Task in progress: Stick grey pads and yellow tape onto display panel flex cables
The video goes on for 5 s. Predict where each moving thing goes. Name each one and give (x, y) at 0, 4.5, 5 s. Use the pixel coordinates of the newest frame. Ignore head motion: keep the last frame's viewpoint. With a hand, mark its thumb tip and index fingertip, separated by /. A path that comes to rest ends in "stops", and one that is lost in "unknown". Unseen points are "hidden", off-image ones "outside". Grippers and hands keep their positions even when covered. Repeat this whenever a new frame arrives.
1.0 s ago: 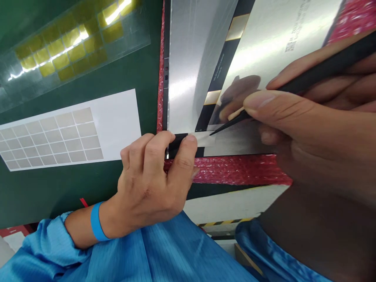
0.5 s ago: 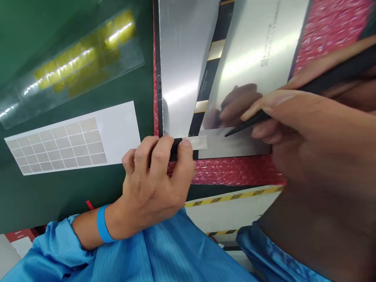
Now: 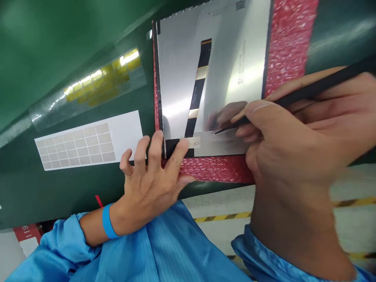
display panel on pink bubble wrap: (213, 82) outside outside
grey adhesive pad: (193, 143) outside outside
left hand: (197, 175)/(186, 140) (24, 165)/(24, 161) (18, 164)/(21, 160)

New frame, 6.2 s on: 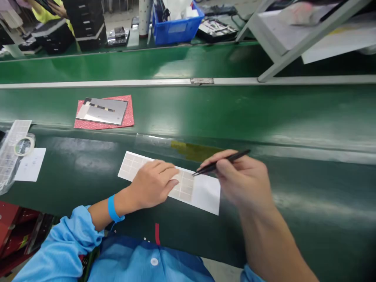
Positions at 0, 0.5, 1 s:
black tweezers: (222, 163) (244, 138) (245, 143)
left hand: (177, 182)/(177, 177) (201, 156)/(201, 151) (203, 157)/(205, 151)
right hand: (213, 158)/(210, 161) (232, 135)/(235, 139) (231, 139)/(239, 144)

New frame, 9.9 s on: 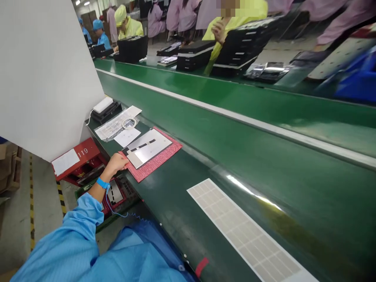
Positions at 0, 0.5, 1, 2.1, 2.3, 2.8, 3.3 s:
display panel on pink bubble wrap: (147, 148) (149, 149) (137, 138) (137, 126) stops
left hand: (129, 158)/(127, 160) (135, 168)/(129, 146) (145, 152)/(142, 127) unknown

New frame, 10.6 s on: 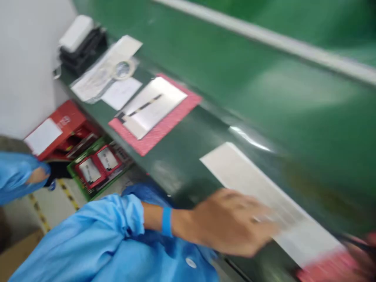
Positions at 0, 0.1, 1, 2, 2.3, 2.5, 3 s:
grey adhesive pad: hidden hidden hidden (326, 207) (326, 207) (334, 207) (352, 215)
left hand: (240, 228)/(240, 217) (257, 202)/(251, 198) (305, 169)/(317, 171) (317, 210)/(310, 200) (318, 213)/(310, 200) (318, 215)/(313, 199) (314, 213)/(317, 197)

